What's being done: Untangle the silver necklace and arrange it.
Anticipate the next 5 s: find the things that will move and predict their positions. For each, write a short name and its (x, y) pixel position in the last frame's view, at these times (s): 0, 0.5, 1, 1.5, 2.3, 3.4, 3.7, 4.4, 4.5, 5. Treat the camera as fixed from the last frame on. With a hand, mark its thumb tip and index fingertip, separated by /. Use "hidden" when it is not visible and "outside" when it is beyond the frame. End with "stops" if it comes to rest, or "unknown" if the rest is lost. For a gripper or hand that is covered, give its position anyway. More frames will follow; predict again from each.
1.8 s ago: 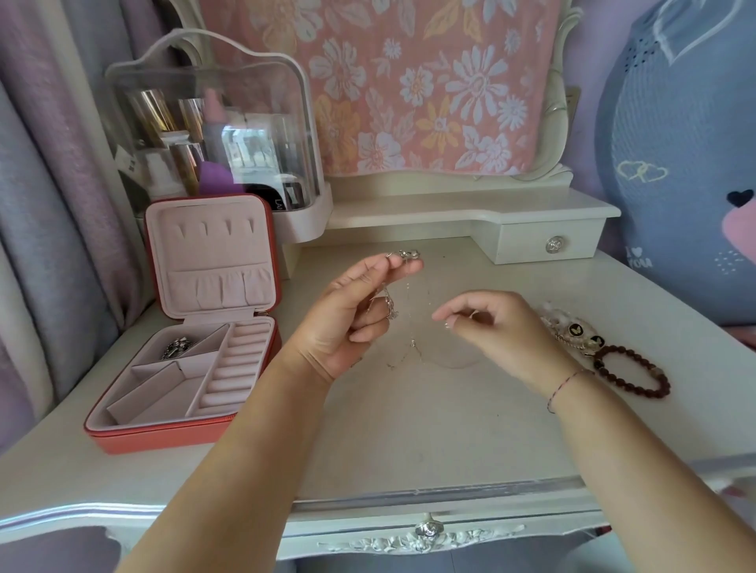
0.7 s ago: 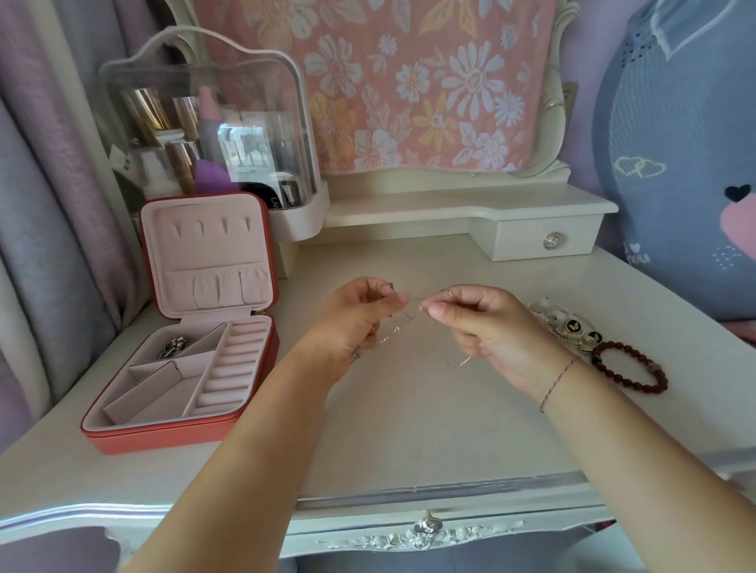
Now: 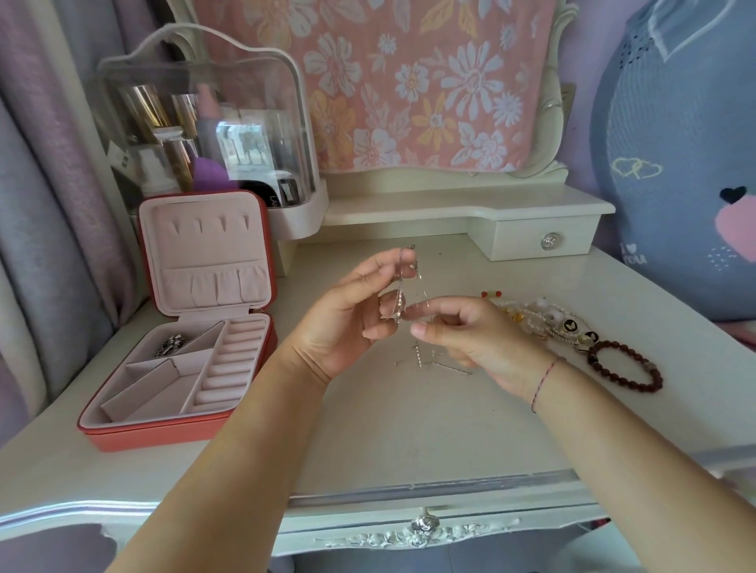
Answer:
silver chain necklace with pendant: (413, 314) (410, 330) (424, 333) (439, 324) (405, 299) (426, 301) (426, 303) (441, 360) (442, 374) (439, 393)
left hand: (409, 274)/(417, 257) (396, 297)/(402, 293) (432, 306)/(430, 313) (443, 327)/(437, 329) (355, 254)/(357, 262) (359, 253)/(370, 272) (353, 249)/(365, 266) (407, 309)/(405, 332) (407, 344)/(402, 363) (388, 389)/(388, 413)
right hand: (408, 327)/(402, 316) (425, 319)/(410, 326) (441, 298)/(422, 302) (460, 279)/(440, 280) (501, 255)/(482, 249) (514, 256)/(489, 242) (515, 255)/(489, 241) (511, 350)/(483, 346) (520, 369)/(495, 362) (520, 367)/(509, 376)

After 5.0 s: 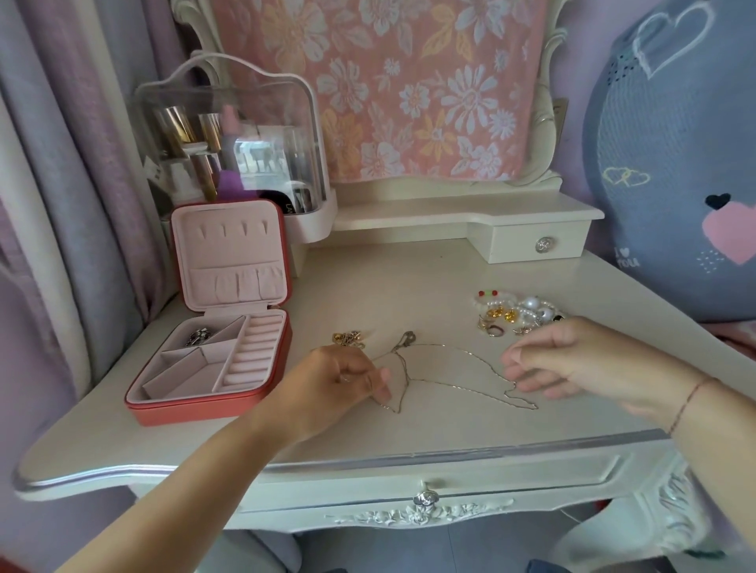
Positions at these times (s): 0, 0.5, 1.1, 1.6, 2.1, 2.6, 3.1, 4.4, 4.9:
silver chain necklace with pendant: (437, 378) (416, 378) (416, 375) (429, 369) (431, 369) (430, 354) (444, 325) (439, 311) (432, 317)
left hand: (392, 373)/(392, 395) (388, 327)/(389, 332) (402, 338)/(400, 321) (431, 340)/(429, 328) (427, 311)/(435, 331) (427, 275)/(438, 292) (401, 258)/(420, 282) (407, 274)/(410, 301) (400, 267)/(393, 297)
right hand: (510, 356)/(499, 364) (402, 326)/(415, 336) (412, 338)/(417, 334) (431, 299)/(427, 291) (437, 312)/(428, 313) (423, 332)/(423, 328) (444, 304)/(448, 309) (471, 278)/(474, 286) (468, 307)/(472, 316)

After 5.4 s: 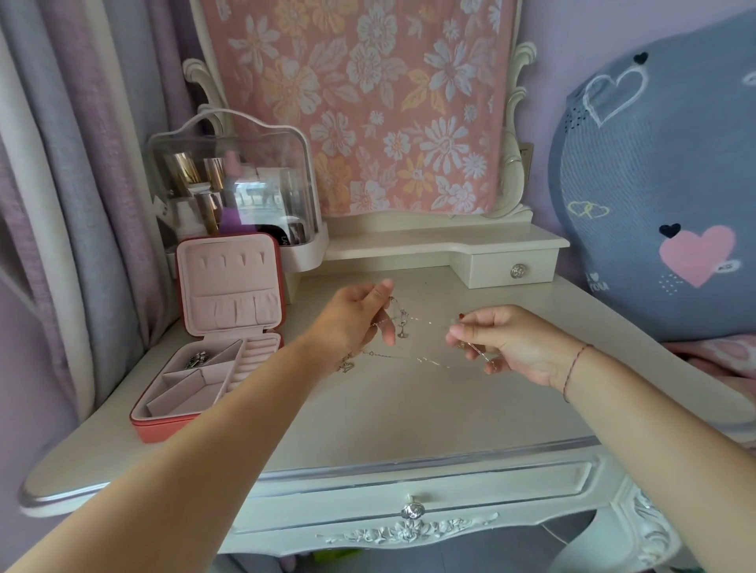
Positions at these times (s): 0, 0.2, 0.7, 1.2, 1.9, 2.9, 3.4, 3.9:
silver chain necklace with pendant: (412, 333) (419, 325) (419, 307) (418, 318) (415, 345) (418, 330) (418, 330) (450, 343)
left hand: (386, 276)/(381, 308) (384, 264)/(384, 296) (372, 269)/(371, 297) (361, 274)/(364, 300) (403, 269)/(398, 302) (395, 264)/(391, 298) (386, 264)/(385, 285) (433, 336)/(399, 311)
right hand: (447, 332)/(448, 337) (447, 323)/(444, 332) (488, 289)/(495, 311) (489, 329)/(489, 345) (436, 342)/(436, 345) (437, 296)/(440, 300) (468, 274)/(472, 283) (455, 279)/(461, 286)

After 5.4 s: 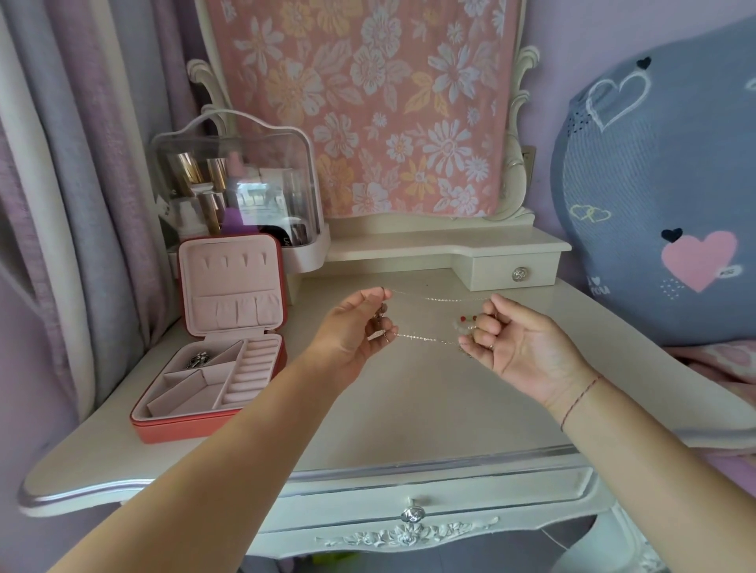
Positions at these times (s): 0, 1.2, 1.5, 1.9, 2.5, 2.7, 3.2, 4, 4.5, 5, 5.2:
silver chain necklace with pendant: (419, 319) (411, 364) (418, 368) (428, 375) (441, 351) (448, 345) (443, 349) (435, 349) (422, 333) (414, 333) (414, 334)
left hand: (381, 290)/(391, 295) (376, 301)/(387, 313) (397, 304)/(406, 321) (418, 306)/(424, 327) (413, 320)/(412, 315) (404, 311)/(409, 309) (422, 345)/(441, 327) (426, 326)/(425, 336) (390, 315)/(391, 323) (420, 320)/(376, 320) (418, 325)/(375, 323)
right hand: (486, 291)/(488, 308) (453, 338)/(446, 338) (416, 352)/(417, 329) (424, 334)/(424, 336) (448, 301)/(449, 304) (446, 296)/(450, 305) (434, 295)/(442, 300) (444, 286)/(455, 298) (456, 272)/(459, 287) (454, 269)/(461, 283) (459, 271)/(463, 281)

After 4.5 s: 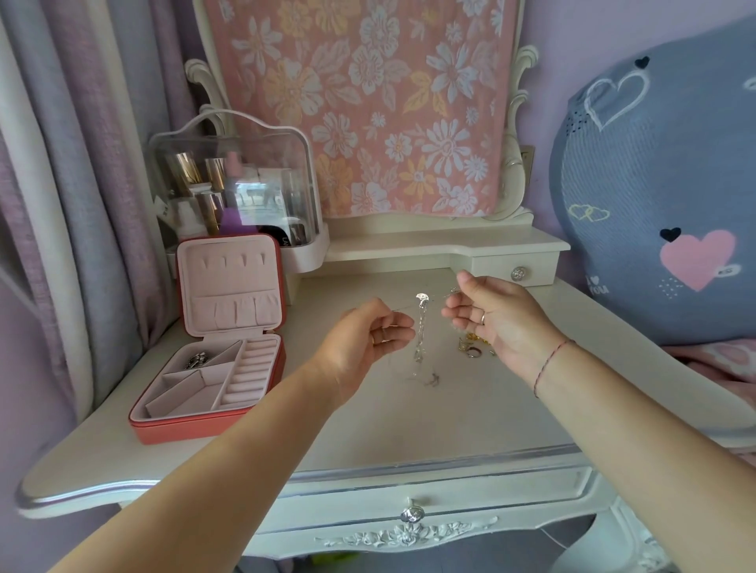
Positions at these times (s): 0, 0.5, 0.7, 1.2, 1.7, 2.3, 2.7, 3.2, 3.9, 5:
silver chain necklace with pendant: (421, 333) (413, 333) (413, 334) (432, 349) (430, 350) (415, 341) (416, 339) (425, 336) (437, 336) (413, 326)
left hand: (389, 315)/(390, 323) (419, 319)/(375, 320) (417, 325)/(374, 324) (428, 342)/(410, 298) (422, 352)/(434, 341) (425, 327)/(425, 324) (409, 296)/(413, 304) (417, 287)/(423, 296) (419, 284)/(426, 291) (371, 275)/(372, 285)
right hand: (455, 272)/(458, 287) (453, 269)/(460, 282) (458, 271)/(462, 281) (453, 272)/(445, 280) (469, 282)/(447, 280) (480, 294)/(457, 293) (458, 312)/(462, 323) (422, 299)/(423, 297) (440, 288)/(446, 286) (475, 285)/(499, 312)

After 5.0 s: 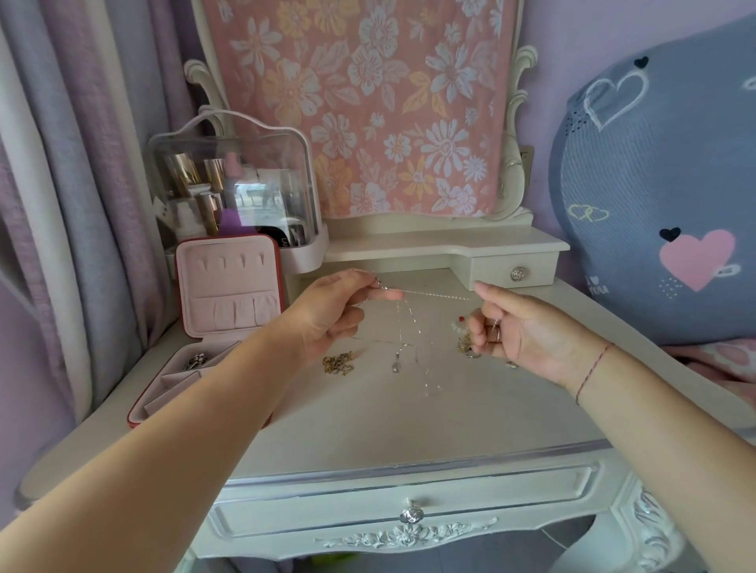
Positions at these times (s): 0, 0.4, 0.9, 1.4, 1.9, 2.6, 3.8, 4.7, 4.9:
silver chain necklace with pendant: (412, 327) (410, 326) (422, 331) (397, 336) (394, 325) (405, 315) (409, 347) (416, 342) (413, 341)
left hand: (370, 276)/(371, 286) (375, 275)/(374, 284) (406, 278)/(400, 288) (385, 283)/(373, 288) (355, 286)/(348, 291) (353, 281)/(340, 286) (405, 290)/(402, 296) (406, 274)/(413, 283) (406, 274)/(413, 284)
right hand: (474, 286)/(498, 313) (462, 301)/(478, 331) (418, 346)/(405, 340) (446, 303)/(441, 314) (492, 273)/(496, 290) (479, 336)/(481, 328) (438, 307)/(434, 317) (433, 299)/(423, 302) (416, 318)/(409, 320)

